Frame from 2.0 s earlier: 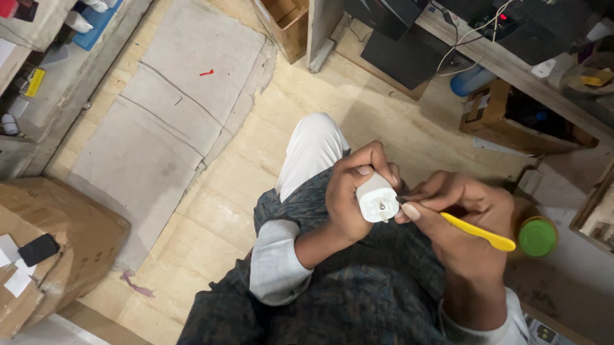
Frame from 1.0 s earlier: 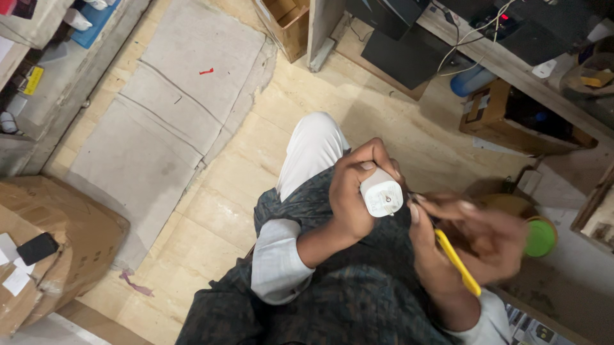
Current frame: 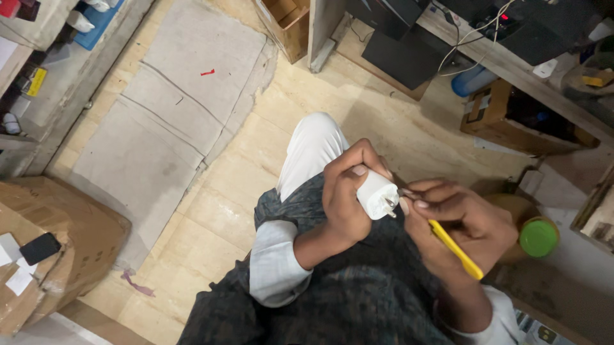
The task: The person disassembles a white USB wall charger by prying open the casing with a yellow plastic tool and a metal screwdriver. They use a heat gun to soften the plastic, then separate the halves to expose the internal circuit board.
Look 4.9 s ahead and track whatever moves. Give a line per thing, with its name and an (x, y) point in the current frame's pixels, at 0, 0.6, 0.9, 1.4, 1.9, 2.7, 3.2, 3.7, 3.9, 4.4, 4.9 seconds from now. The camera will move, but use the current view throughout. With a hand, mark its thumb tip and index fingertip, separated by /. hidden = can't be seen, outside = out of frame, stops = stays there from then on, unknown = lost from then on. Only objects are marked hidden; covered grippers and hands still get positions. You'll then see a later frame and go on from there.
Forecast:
white USB wall charger: (377, 195) (381, 191) (380, 186) (383, 191) (383, 185) (378, 186) (369, 184) (374, 185) (378, 185) (381, 170) (399, 171)
yellow-handled pry tool: (444, 237) (464, 199) (462, 212) (468, 213) (466, 207) (442, 232) (419, 234) (445, 223) (463, 200) (458, 198) (472, 220)
left hand: (360, 169)/(380, 180) (370, 163)/(389, 177) (370, 157)/(389, 172) (376, 165)/(391, 178) (377, 158)/(392, 175) (360, 162)/(381, 169) (350, 159)/(373, 168) (355, 161)/(376, 168) (359, 160)/(381, 168) (366, 144)/(386, 154) (373, 161)/(402, 153)
right hand: (403, 201)/(418, 209) (415, 198)/(433, 196) (413, 190)/(428, 190) (417, 204)/(429, 202) (417, 192)/(430, 192) (404, 191)/(417, 196) (395, 191)/(409, 202) (405, 196)/(420, 200) (412, 193)/(422, 189) (416, 177)/(428, 173) (439, 185)/(453, 187)

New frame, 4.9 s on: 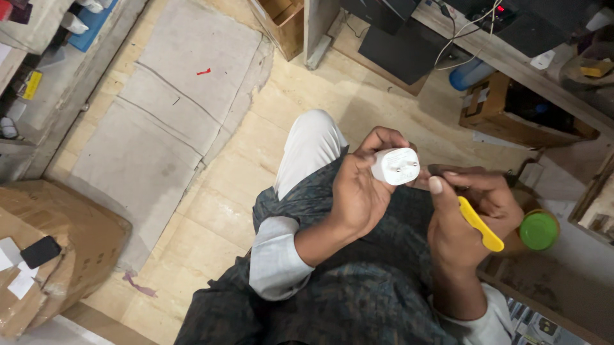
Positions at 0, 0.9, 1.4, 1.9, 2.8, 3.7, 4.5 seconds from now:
white USB wall charger: (396, 167) (392, 187) (395, 190) (396, 192) (396, 192) (381, 191) (382, 189)
yellow-handled pry tool: (470, 215) (466, 223) (460, 229) (455, 235) (456, 237) (428, 240) (434, 240)
left hand: (369, 157)/(398, 149) (380, 152)/(404, 173) (382, 156)/(406, 174) (383, 156)/(404, 176) (382, 159)/(404, 177) (363, 165)/(387, 173) (362, 164)/(387, 173)
right hand: (436, 180)/(451, 182) (427, 192)/(451, 183) (422, 191)/(439, 195) (421, 189)/(436, 193) (419, 191)/(434, 197) (406, 190)/(417, 200) (407, 196)/(418, 198)

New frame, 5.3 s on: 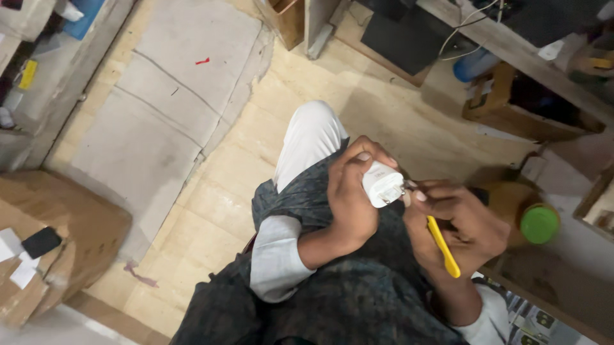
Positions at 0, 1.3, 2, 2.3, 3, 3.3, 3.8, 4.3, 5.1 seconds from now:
white USB wall charger: (383, 184) (391, 194) (393, 194) (395, 193) (403, 189) (404, 187) (402, 183) (400, 181) (399, 178)
yellow-handled pry tool: (437, 236) (462, 232) (478, 221) (451, 248) (433, 257) (436, 256) (428, 253) (421, 251) (423, 248)
left hand: (366, 159)/(387, 166) (377, 170)/(393, 176) (385, 163)/(400, 176) (383, 165)/(402, 177) (387, 165)/(410, 171) (385, 161)/(409, 169) (381, 160)/(401, 167) (381, 158)/(401, 165) (378, 158)/(400, 161)
right hand: (409, 192)/(418, 195) (417, 195)/(432, 203) (424, 198)/(443, 202) (423, 199)/(437, 202) (397, 214)/(416, 220) (400, 214)/(417, 222) (396, 206)/(411, 217) (394, 206)/(402, 211) (399, 199)/(404, 205)

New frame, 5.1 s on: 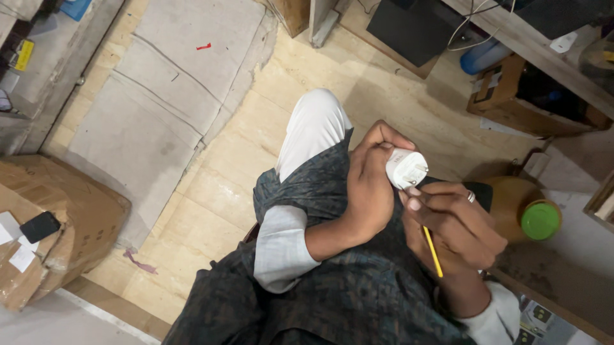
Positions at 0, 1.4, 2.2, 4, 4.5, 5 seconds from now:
white USB wall charger: (406, 169) (406, 164) (390, 155) (395, 127) (381, 115) (404, 127)
yellow-handled pry tool: (429, 241) (424, 245) outside hidden hidden hidden
left hand: (385, 149)/(407, 151) (384, 148)/(403, 146) (373, 144)/(392, 132) (378, 105)/(402, 122) (365, 94)/(391, 108) (383, 99)/(413, 120)
right hand: (406, 191)/(411, 197) (404, 190)/(414, 197) outside unknown

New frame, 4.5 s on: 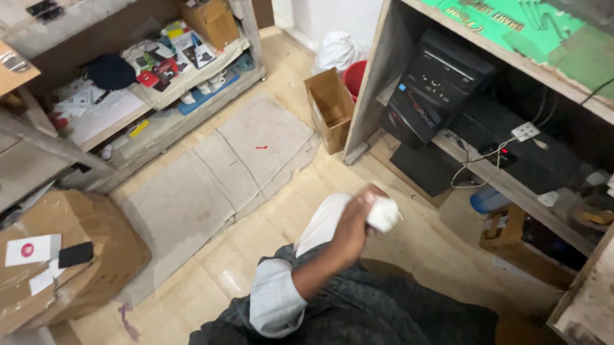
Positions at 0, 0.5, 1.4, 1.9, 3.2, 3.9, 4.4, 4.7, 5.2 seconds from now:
white USB wall charger: (383, 214) (399, 226) (415, 258) (413, 256) (411, 262) (411, 265) (408, 262) stops
left hand: (372, 195)/(392, 211) (385, 201)/(407, 223) (401, 230)/(421, 248) (403, 230)/(420, 247) (401, 235)/(418, 255) (402, 236)/(418, 258) (398, 233)/(416, 257) (396, 228)/(415, 259) (395, 228)/(413, 254)

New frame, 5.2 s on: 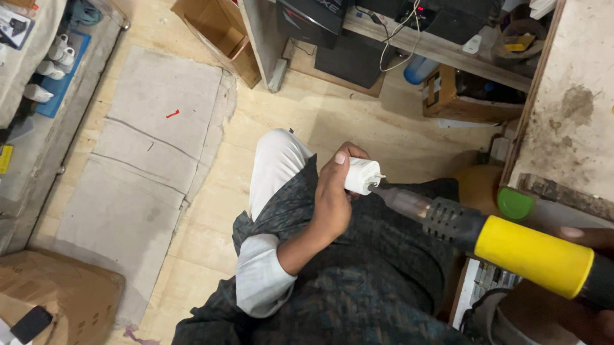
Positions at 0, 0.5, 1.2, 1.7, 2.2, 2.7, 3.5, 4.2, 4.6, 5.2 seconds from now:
white USB wall charger: (363, 176) (361, 174) (349, 165) (350, 166) (350, 164) (350, 167) stops
yellow and black heat gun: (510, 246) (504, 232) (489, 218) (485, 218) (477, 217) (478, 218) (478, 208) stops
left hand: (339, 151)/(367, 168) (339, 151)/(365, 162) (328, 143)/(355, 160) stops
right hand: (584, 279)/(585, 240) (566, 262)/(573, 226) (566, 255)/(565, 217) (554, 253)/(555, 217) (544, 248)/(549, 211) (545, 245)/(554, 212) (546, 240)/(549, 202) (553, 231)/(559, 196) (550, 233)/(559, 202) (544, 236)/(554, 204)

